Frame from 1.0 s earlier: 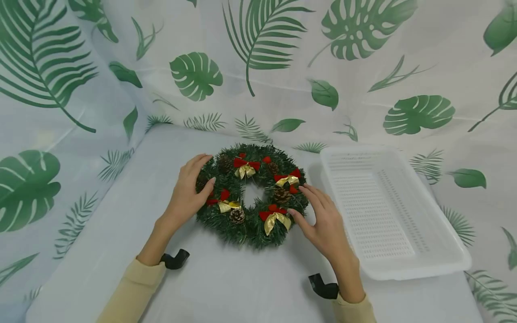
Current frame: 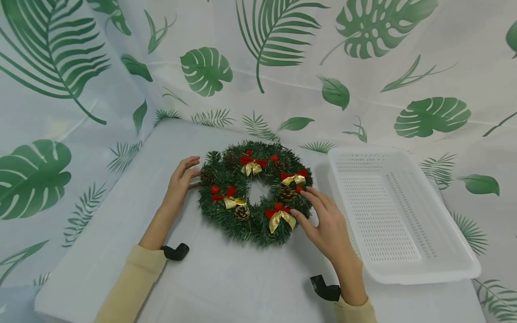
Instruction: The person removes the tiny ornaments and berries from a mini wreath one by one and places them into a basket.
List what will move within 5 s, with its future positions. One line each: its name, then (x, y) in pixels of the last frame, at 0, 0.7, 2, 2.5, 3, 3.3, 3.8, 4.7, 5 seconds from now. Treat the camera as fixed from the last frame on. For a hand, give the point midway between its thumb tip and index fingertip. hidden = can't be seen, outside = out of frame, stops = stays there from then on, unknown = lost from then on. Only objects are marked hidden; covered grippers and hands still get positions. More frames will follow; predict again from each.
left hand: (208, 162) (218, 159) (223, 161) stops
right hand: (306, 202) (306, 204) (307, 205) (305, 203) (303, 198) (295, 196) stops

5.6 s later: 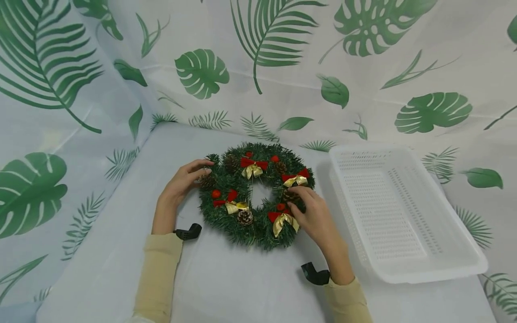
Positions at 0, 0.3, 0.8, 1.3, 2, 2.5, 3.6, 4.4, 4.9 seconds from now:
brown pine cone ornament: (289, 196) (289, 195) (292, 192) (299, 191) (305, 193) (313, 193) (325, 190) (333, 190) (336, 189)
right hand: (296, 197) (296, 196) (300, 193) (306, 193) (312, 194) (321, 194) (335, 194) (341, 193) (347, 194)

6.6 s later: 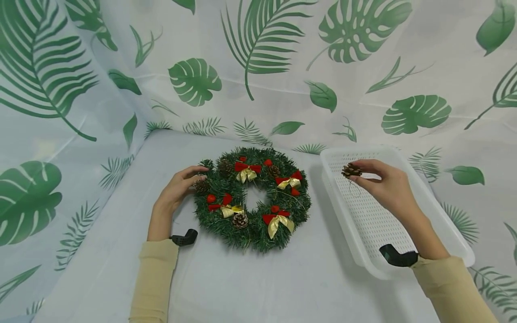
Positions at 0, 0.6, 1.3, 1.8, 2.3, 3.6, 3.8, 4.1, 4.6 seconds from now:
brown pine cone ornament: (351, 170) (350, 169) (349, 171) (348, 175) (346, 178) (343, 183) stops
right hand: (359, 171) (360, 169) (358, 170) (356, 173) (354, 176) (350, 183) (350, 184) (348, 186) (348, 188)

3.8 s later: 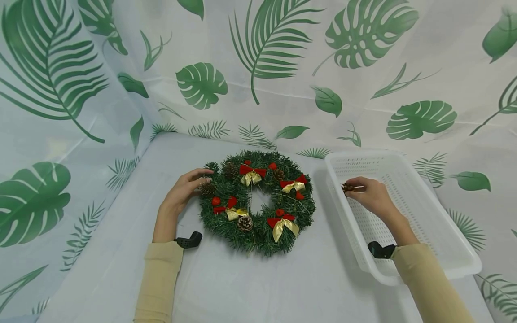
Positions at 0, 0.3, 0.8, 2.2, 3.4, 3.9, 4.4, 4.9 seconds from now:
brown pine cone ornament: (348, 188) (348, 189) (348, 190) (349, 195) (352, 201) stops
right hand: (354, 188) (352, 190) (352, 192) (354, 194) (360, 189) (351, 191) (337, 194) (323, 197)

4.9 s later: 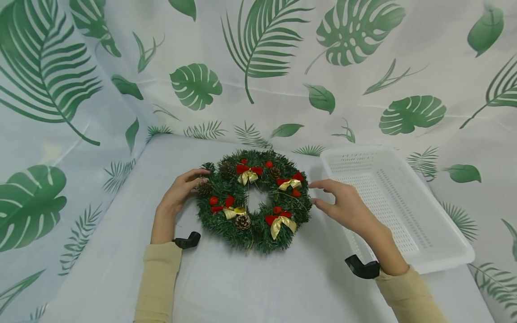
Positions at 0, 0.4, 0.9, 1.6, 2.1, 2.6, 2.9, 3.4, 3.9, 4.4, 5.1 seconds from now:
right hand: (318, 193) (307, 198) (294, 203) (276, 208) (266, 212) (256, 216) (253, 218) (250, 219) (248, 222) (248, 219) (251, 214)

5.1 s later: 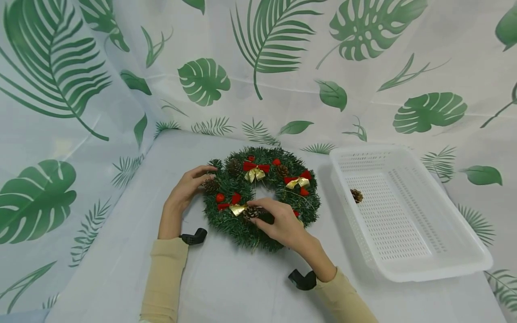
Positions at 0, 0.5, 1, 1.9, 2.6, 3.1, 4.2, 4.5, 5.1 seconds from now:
brown pine cone ornament: (251, 213) (255, 210) (257, 210) (266, 209) (272, 208) (280, 206) (301, 203) (308, 202) (319, 200)
right hand: (258, 212) (261, 210) (263, 211) (273, 210) (280, 208) (287, 206) (310, 204) (316, 204) (327, 202)

